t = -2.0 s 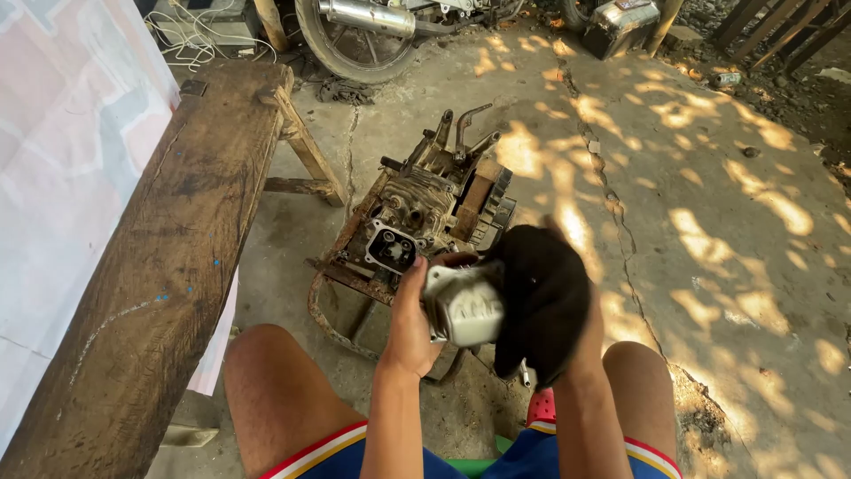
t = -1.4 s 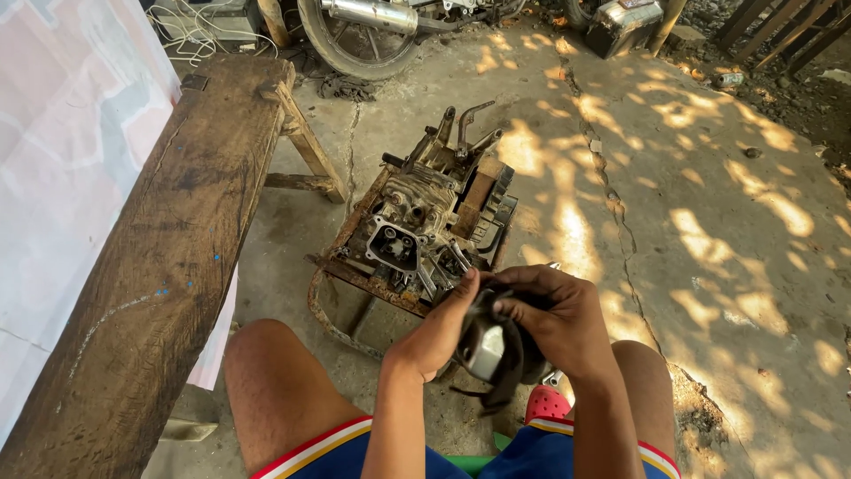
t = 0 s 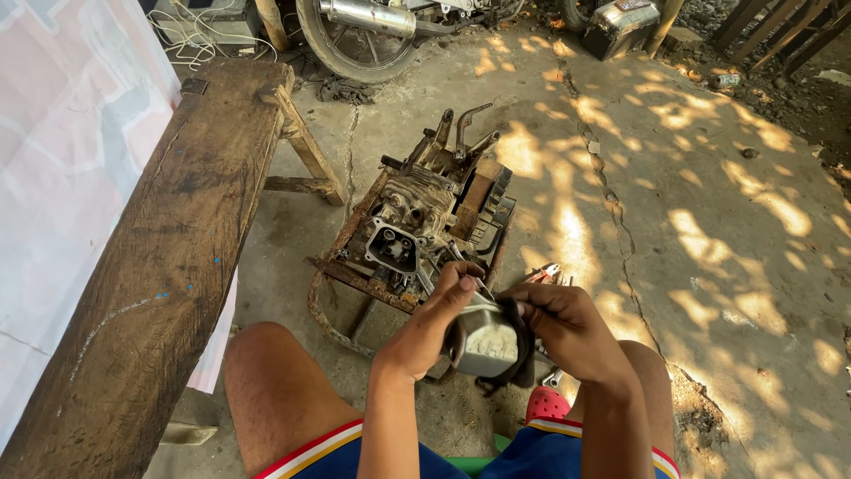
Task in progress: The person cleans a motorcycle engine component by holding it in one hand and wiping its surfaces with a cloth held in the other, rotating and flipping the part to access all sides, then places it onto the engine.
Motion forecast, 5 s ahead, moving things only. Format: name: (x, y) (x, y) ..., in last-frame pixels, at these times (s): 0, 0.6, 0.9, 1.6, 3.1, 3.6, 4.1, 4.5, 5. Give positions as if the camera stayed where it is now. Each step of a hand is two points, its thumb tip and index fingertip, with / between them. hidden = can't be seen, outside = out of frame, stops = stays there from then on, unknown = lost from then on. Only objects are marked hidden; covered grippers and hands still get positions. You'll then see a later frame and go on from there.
silver metal valve cover: (485, 341) (484, 311) (470, 311) (464, 298) (492, 305) stops
black cloth rag: (520, 343) (533, 291) (507, 310) (510, 321) (503, 358) stops
left hand: (481, 278)/(495, 278) (448, 264)/(485, 261) (432, 260)/(466, 239) (415, 259)/(457, 250) (448, 261)/(490, 251) stops
right hand: (512, 308)/(496, 326) (552, 255)/(529, 261) (506, 259)/(490, 269) (547, 254)/(527, 275) (539, 250)/(523, 275) (539, 251)/(524, 276) (538, 252)/(522, 275) stops

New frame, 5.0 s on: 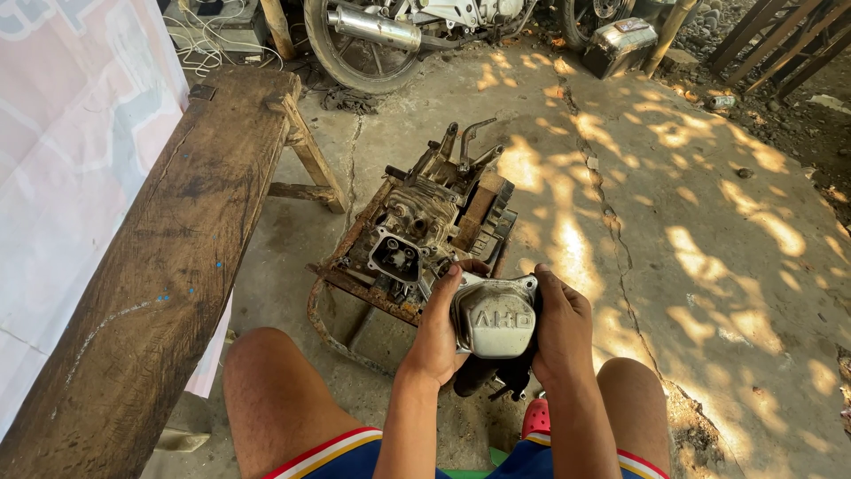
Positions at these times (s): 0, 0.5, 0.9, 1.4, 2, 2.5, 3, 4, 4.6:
silver metal valve cover: (497, 317) (496, 319) (496, 319) (495, 318) (487, 316) (488, 319) (485, 340) (451, 304) (442, 288)
black cloth rag: (505, 371) (503, 373) (503, 374) (504, 374) (491, 364) (516, 355) (506, 308) (518, 326) (466, 320)
left hand: (459, 265)/(491, 263) (457, 266)/(491, 263) (457, 266)/(489, 263) (455, 265)/(487, 265) (444, 267)/(482, 264) (457, 270)/(481, 257) (469, 285)/(504, 293) (427, 283)/(455, 248) (420, 284)/(442, 274)
right hand: (541, 267)/(526, 289) (540, 268)/(524, 290) (539, 269)/(525, 291) (538, 268)/(525, 289) (513, 270)/(503, 272) (548, 263)/(540, 272) (488, 312)/(479, 291) (554, 279)/(541, 258) (453, 325)/(450, 323)

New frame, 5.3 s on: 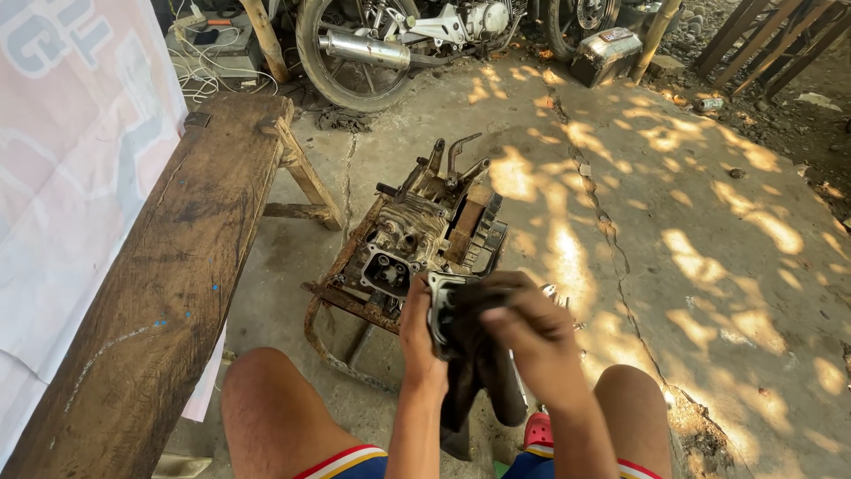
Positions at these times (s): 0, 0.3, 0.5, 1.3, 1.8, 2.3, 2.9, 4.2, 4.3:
silver metal valve cover: (447, 309) (444, 305) (433, 302) (419, 283) (423, 297) (441, 276) (466, 284) (480, 274) (481, 273)
black cloth rag: (481, 349) (465, 348) (460, 349) (420, 336) (428, 355) (446, 329) (498, 335) (474, 315) (486, 313)
left hand: (435, 296)/(455, 297) (428, 295)/(449, 283) (420, 299)/(437, 284) (413, 287)/(436, 280) (420, 285)/(450, 279) (413, 280)/(445, 275) (439, 296)/(453, 254) (451, 300)/(472, 287) (468, 302)/(490, 272)
right hand: (511, 308)/(493, 269) (455, 316)/(449, 294) (432, 354)/(423, 323) (423, 350)/(403, 300) (428, 355)/(426, 329) (444, 332)/(437, 291) (500, 304)/(499, 294) (473, 307)/(494, 256) (490, 300)/(505, 260)

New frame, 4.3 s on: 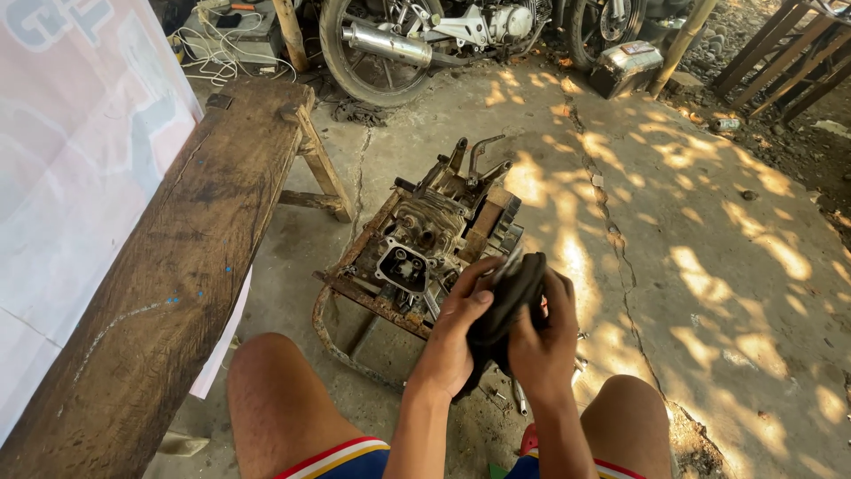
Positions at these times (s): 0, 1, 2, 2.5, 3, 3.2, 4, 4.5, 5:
silver metal valve cover: (503, 273) (486, 284) (481, 284) (495, 295) (542, 283) (499, 276) (453, 278) (460, 286) (465, 310)
black cloth rag: (503, 313) (502, 311) (504, 300) (509, 364) (518, 343) (513, 354) (474, 306) (470, 307) (498, 294)
left hand: (489, 301)/(510, 272) (482, 286)/(492, 260) (482, 294)/(486, 266) (521, 303)/(481, 256) (508, 295)/(480, 249) (506, 310)/(509, 255) (462, 288)/(454, 255) (424, 287)/(447, 266) (440, 291)/(478, 286)
right hand: (507, 300)/(525, 260) (505, 312)/(499, 268) (494, 296)/(504, 272) (528, 303)/(514, 309) (529, 294)/(505, 315) (531, 292)/(507, 322) (471, 314)/(461, 325) (456, 332)/(449, 310) (498, 318)/(499, 263)

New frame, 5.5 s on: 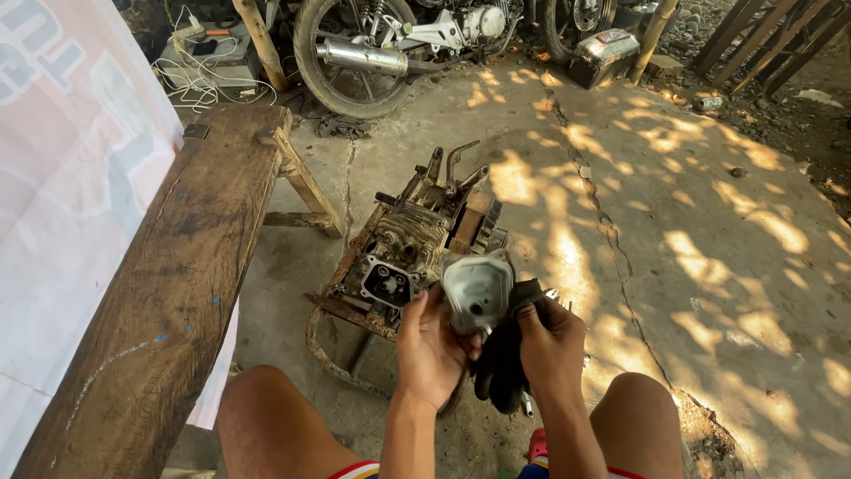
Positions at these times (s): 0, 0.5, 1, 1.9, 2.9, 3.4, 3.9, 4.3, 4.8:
silver metal valve cover: (476, 290) (441, 289) (454, 293) (467, 314) (469, 325) (450, 303) (455, 312) (445, 300) (451, 327)
black cloth rag: (505, 353) (487, 345) (485, 362) (499, 349) (490, 358) (482, 366) stops
left hand: (425, 292)/(466, 285) (446, 306)/(418, 266) (478, 313)/(446, 271) (467, 300)/(468, 273) (451, 301)/(478, 309) (425, 290)/(439, 267) (436, 283)/(458, 301) (414, 295)/(441, 276) (423, 291)/(465, 292)
right hand: (519, 300)/(511, 299) (519, 298)/(492, 315) (486, 308)/(477, 319) (506, 302)/(498, 301) (502, 310)/(486, 315) (485, 317)/(474, 324) (488, 312)/(472, 324) (496, 304)/(487, 310) (479, 316)/(472, 337)

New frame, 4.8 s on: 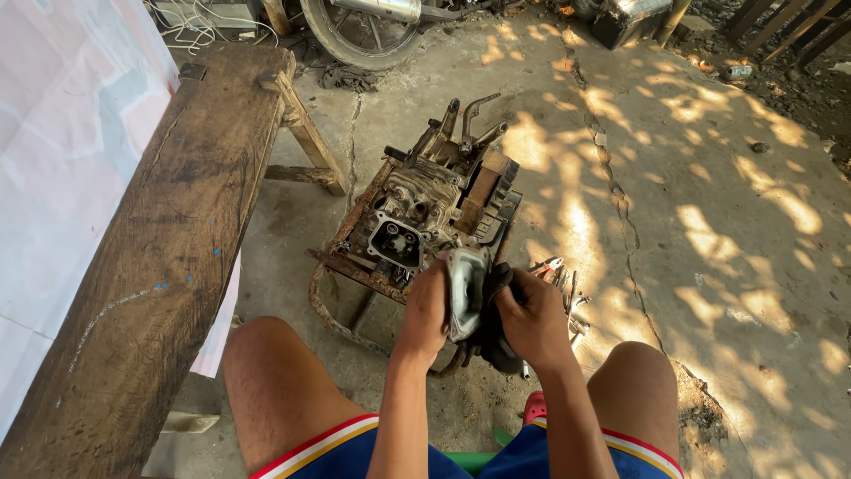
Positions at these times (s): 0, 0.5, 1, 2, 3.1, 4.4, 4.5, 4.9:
silver metal valve cover: (464, 293) (477, 295) (487, 302) (468, 287) (474, 286) (476, 281) (474, 281) (469, 284)
left hand: (438, 255)/(480, 258) (461, 256)/(487, 287) (478, 266)/(501, 300) (446, 236)/(462, 292) (441, 257)/(486, 268) (452, 256)/(474, 249) (452, 253)/(476, 264) (456, 252)/(485, 292)
right hand: (493, 282)/(485, 304) (508, 295)/(499, 286) (510, 289)/(499, 276) (488, 302)/(482, 297) (506, 279)/(497, 274) (515, 286)/(501, 294) (507, 292)/(497, 297) (504, 288)/(491, 289)

